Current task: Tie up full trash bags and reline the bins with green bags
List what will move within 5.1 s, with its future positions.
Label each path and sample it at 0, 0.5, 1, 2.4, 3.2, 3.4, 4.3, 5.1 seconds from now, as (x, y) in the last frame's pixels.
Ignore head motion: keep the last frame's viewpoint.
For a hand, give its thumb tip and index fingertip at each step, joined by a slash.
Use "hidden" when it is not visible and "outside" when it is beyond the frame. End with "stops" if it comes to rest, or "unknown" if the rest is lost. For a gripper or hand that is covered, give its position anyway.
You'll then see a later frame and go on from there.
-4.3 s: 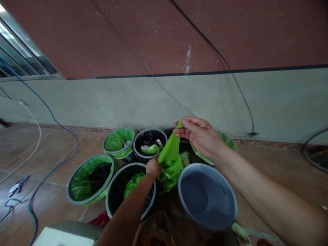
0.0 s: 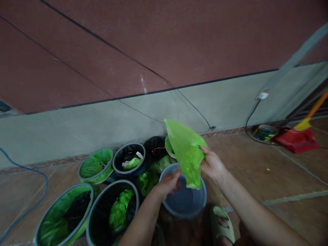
green plastic trash bag: (187, 153) (188, 150) (182, 156) (176, 164) (182, 163) (178, 164) (181, 160) (193, 170)
left hand: (179, 166)/(182, 180) (180, 163)/(194, 172) (155, 159)/(153, 154) (148, 149)/(152, 151) (145, 158)/(142, 155) (132, 152)/(132, 154) (136, 155)/(136, 158) (180, 165)/(178, 158)

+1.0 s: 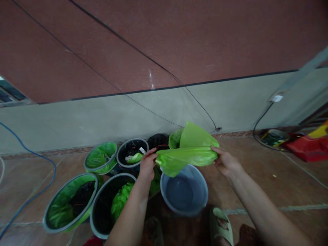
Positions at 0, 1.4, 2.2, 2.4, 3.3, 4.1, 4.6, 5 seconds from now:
green plastic trash bag: (187, 154) (180, 161) (186, 161) (182, 162) (185, 157) (198, 168) (208, 162) (210, 162)
left hand: (160, 155)/(157, 150) (153, 145)/(157, 147) (150, 153)/(146, 150) (137, 146)/(136, 149) (141, 150)/(141, 153) (184, 163)/(183, 155) (166, 167)/(170, 164) (154, 158)/(159, 154)
right hand: (209, 146)/(210, 147) (201, 154)/(198, 151) unknown

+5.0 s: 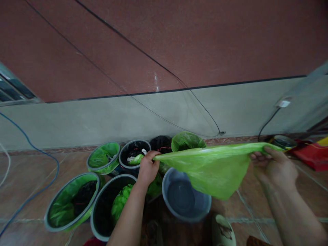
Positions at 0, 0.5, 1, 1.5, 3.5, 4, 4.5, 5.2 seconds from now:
green plastic trash bag: (215, 167) (193, 175) (204, 180) (193, 179) hidden (185, 187) (184, 190) (190, 191)
left hand: (157, 160)/(163, 157) (173, 163)/(175, 155) (175, 166)/(179, 159) (173, 165)/(172, 155) unknown

